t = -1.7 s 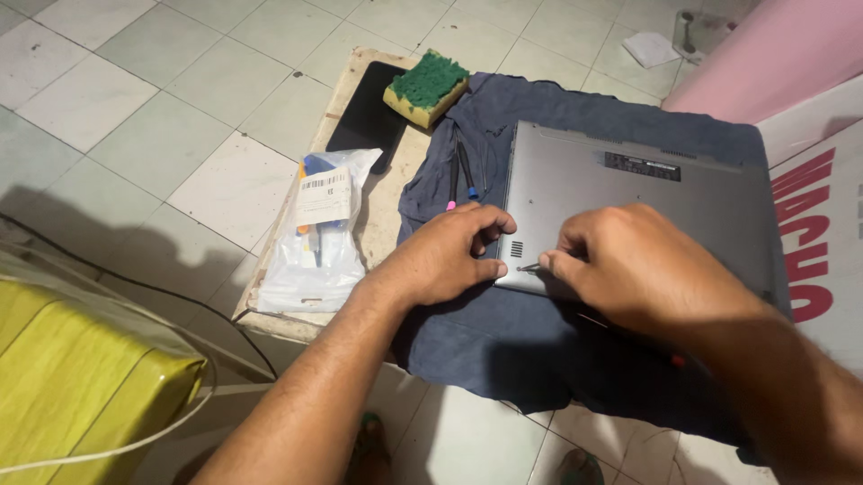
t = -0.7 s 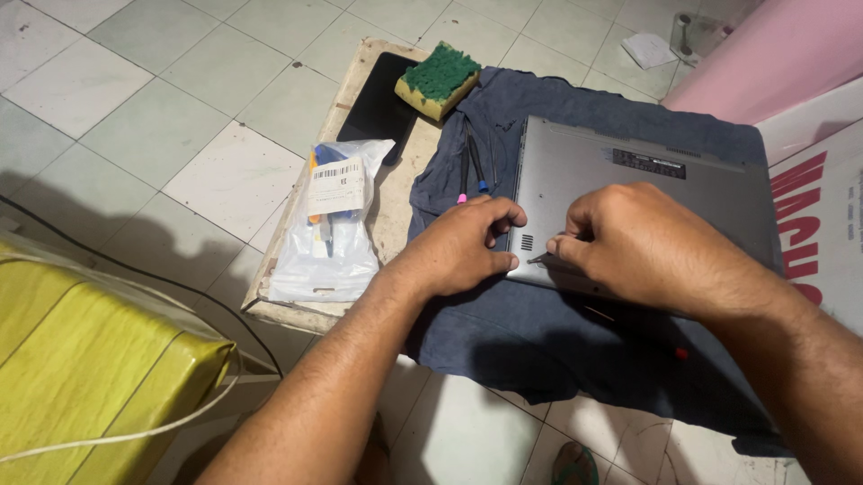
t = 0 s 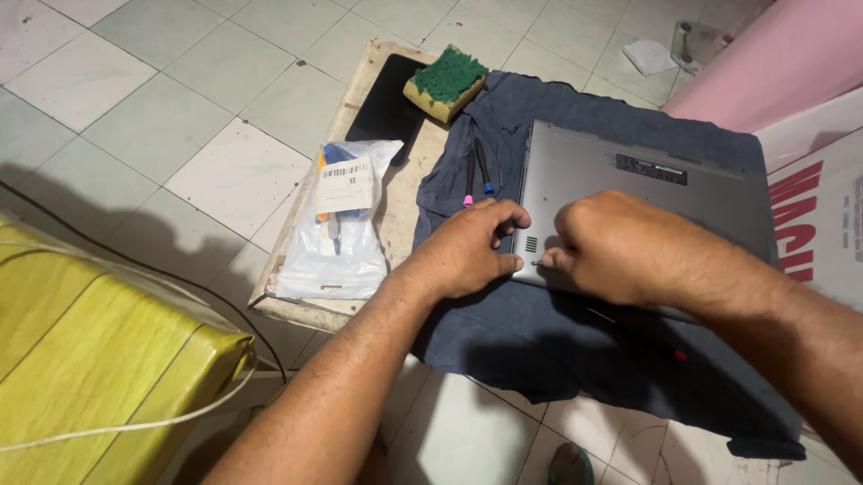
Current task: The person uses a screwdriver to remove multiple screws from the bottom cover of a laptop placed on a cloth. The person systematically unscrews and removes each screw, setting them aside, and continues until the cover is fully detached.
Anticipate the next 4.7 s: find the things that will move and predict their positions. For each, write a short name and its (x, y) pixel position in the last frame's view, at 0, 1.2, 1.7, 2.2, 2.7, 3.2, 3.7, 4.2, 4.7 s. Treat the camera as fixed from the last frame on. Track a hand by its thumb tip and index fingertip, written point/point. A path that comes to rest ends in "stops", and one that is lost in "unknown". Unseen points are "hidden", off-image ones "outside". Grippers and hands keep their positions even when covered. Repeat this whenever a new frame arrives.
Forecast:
left hand: (519, 265)/(522, 226) (523, 267)/(527, 227) (521, 267)/(525, 225) (532, 275)/(535, 248) (544, 264)/(544, 256) (510, 264)/(531, 233) (510, 263)/(533, 237) stops
right hand: (547, 260)/(579, 262) (544, 249)/(583, 245) (542, 253)/(575, 246) (557, 256)/(584, 255) (549, 261)/(597, 257) (545, 245)/(576, 247) (554, 258)/(574, 255) (543, 248)/(581, 253) (558, 258)/(569, 258)

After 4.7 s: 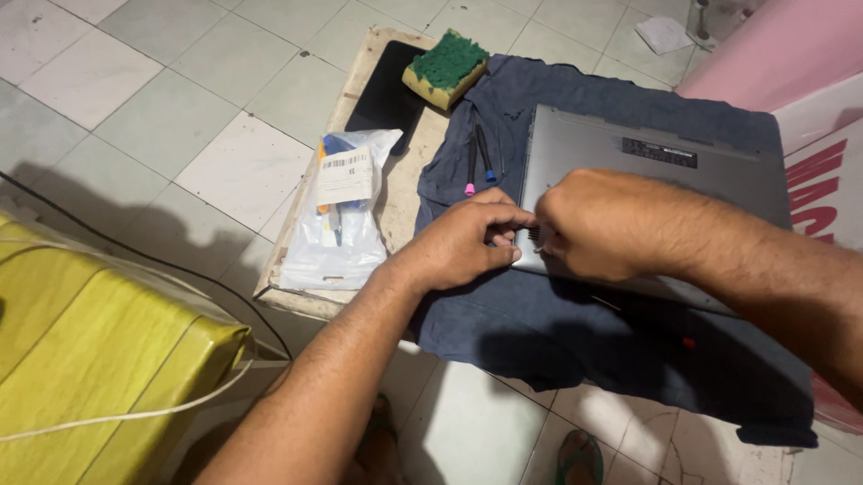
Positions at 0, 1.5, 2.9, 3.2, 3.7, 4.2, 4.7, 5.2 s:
black precision screwdriver with yellow cap: (542, 244) (616, 276) (608, 274) (606, 279) (600, 279) (613, 278) (606, 277) (601, 279)
left hand: (516, 256)/(536, 227) (576, 279)/(583, 233) stops
right hand: (561, 245)/(572, 246) (627, 279)/(657, 295) (608, 272)/(646, 293) (606, 274)/(643, 296) (627, 292)/(633, 290) (613, 276)/(641, 284) (610, 279)/(637, 286) (643, 301)/(644, 288)

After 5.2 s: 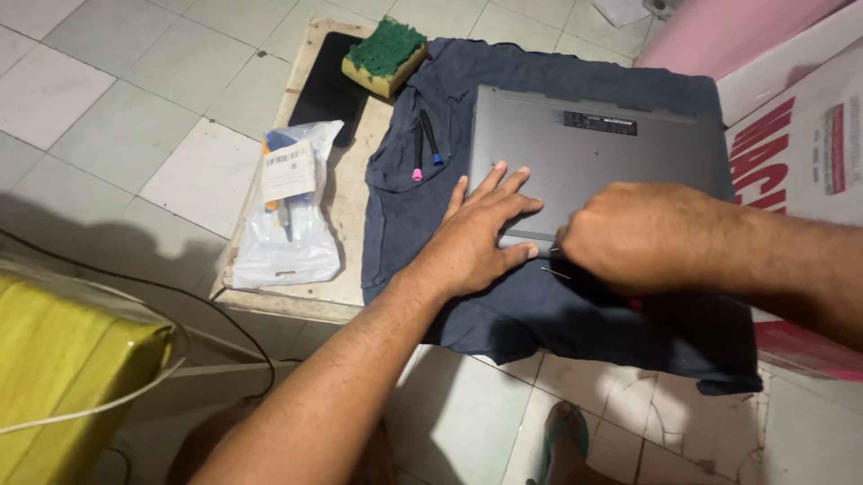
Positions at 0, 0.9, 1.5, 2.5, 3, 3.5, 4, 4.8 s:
black precision screwdriver with yellow cap: (557, 249) (702, 229) (737, 204) (752, 228) (750, 228) (736, 227) (738, 193) (744, 220)
left hand: (532, 255)/(537, 208) (517, 195)/(498, 157) (491, 155)/(485, 128) (456, 144)/(460, 125) (461, 141)/(462, 123) (472, 147)/(467, 123) (465, 137)/(464, 120) (455, 128)/(454, 120)
right hand: (597, 267)/(598, 255) (709, 225)/(709, 220) (732, 203)/(721, 222) (760, 190)/(736, 203) (765, 191)/(736, 207) (743, 194)/(719, 201) (742, 187)/(718, 207) (760, 180)/(732, 197)

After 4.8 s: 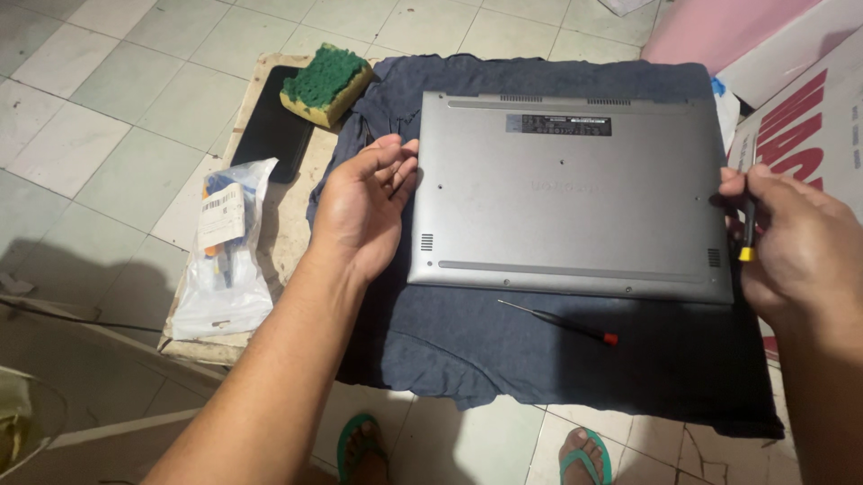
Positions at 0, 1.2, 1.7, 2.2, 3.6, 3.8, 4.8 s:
black precision screwdriver with yellow cap: (748, 218) (749, 220) (749, 218) (752, 215) (763, 219) (759, 219) (746, 199)
left hand: (391, 151)/(394, 142) (404, 145)/(409, 136) (401, 135)/(407, 134) (403, 139)/(411, 135) (513, 219)/(511, 187) (542, 257)/(531, 209) (570, 298)/(572, 231)
right hand: (763, 169)/(730, 192) (759, 173)/(721, 183) (755, 176)/(729, 190) (768, 172)/(733, 187) (775, 173)/(735, 179) (763, 177)/(730, 187) (748, 206)/(724, 209)

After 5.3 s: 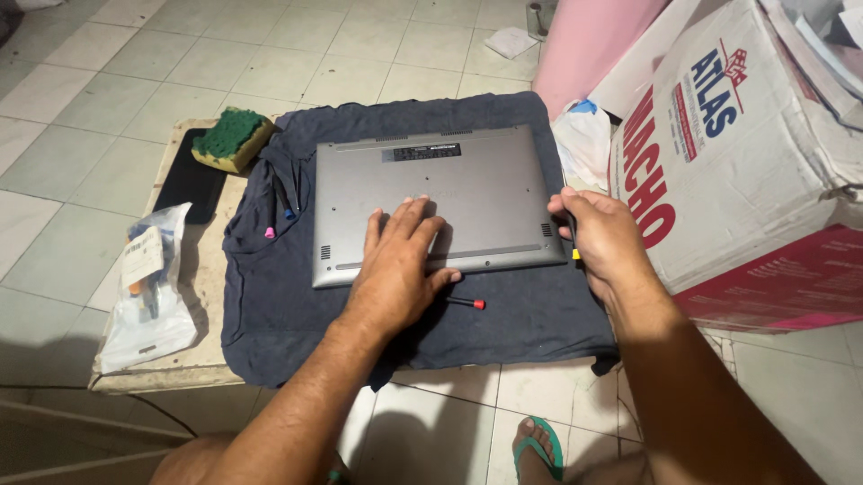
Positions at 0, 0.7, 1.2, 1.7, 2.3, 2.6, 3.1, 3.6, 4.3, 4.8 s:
black precision screwdriver with yellow cap: (572, 226) (579, 225) (563, 189) (511, 262) (505, 260) stops
left hand: (457, 277)/(439, 222) (464, 276)/(441, 226) (466, 275)/(449, 230) (476, 278)/(469, 240) (478, 277)/(471, 241) (478, 278)/(471, 241) (478, 277)/(473, 239) (478, 275)/(471, 238) (477, 277)/(472, 239) (472, 263)/(472, 235)
right hand: (567, 192)/(552, 209) (572, 192)/(557, 205) (559, 192)/(552, 209) (515, 260)/(520, 248) (511, 260)/(521, 258) (511, 256)/(521, 255) (506, 254)/(511, 242) (490, 243)/(528, 246) (495, 250)/(520, 242) (494, 260)/(517, 239)

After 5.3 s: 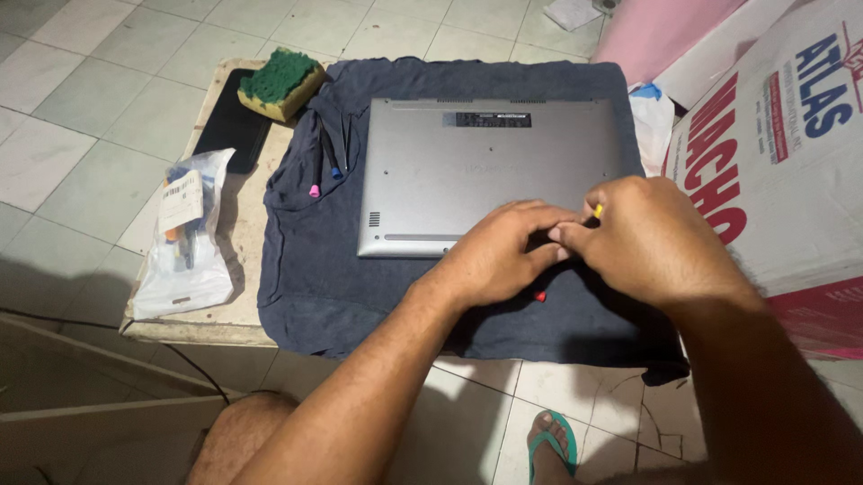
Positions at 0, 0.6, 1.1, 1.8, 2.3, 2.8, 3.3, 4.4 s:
black precision screwdriver with yellow cap: (588, 220) (569, 248) (566, 250) stops
left hand: (570, 255)/(577, 234) (555, 246)/(567, 207) (524, 232)/(530, 223) (520, 228)/(522, 222) stops
right hand: (561, 235)/(586, 235) (565, 242)/(607, 250) (559, 239)/(598, 234) (561, 244)/(598, 249) (562, 247)/(597, 238) (561, 247)/(599, 256) (561, 251)/(593, 246) (561, 251)/(589, 249)

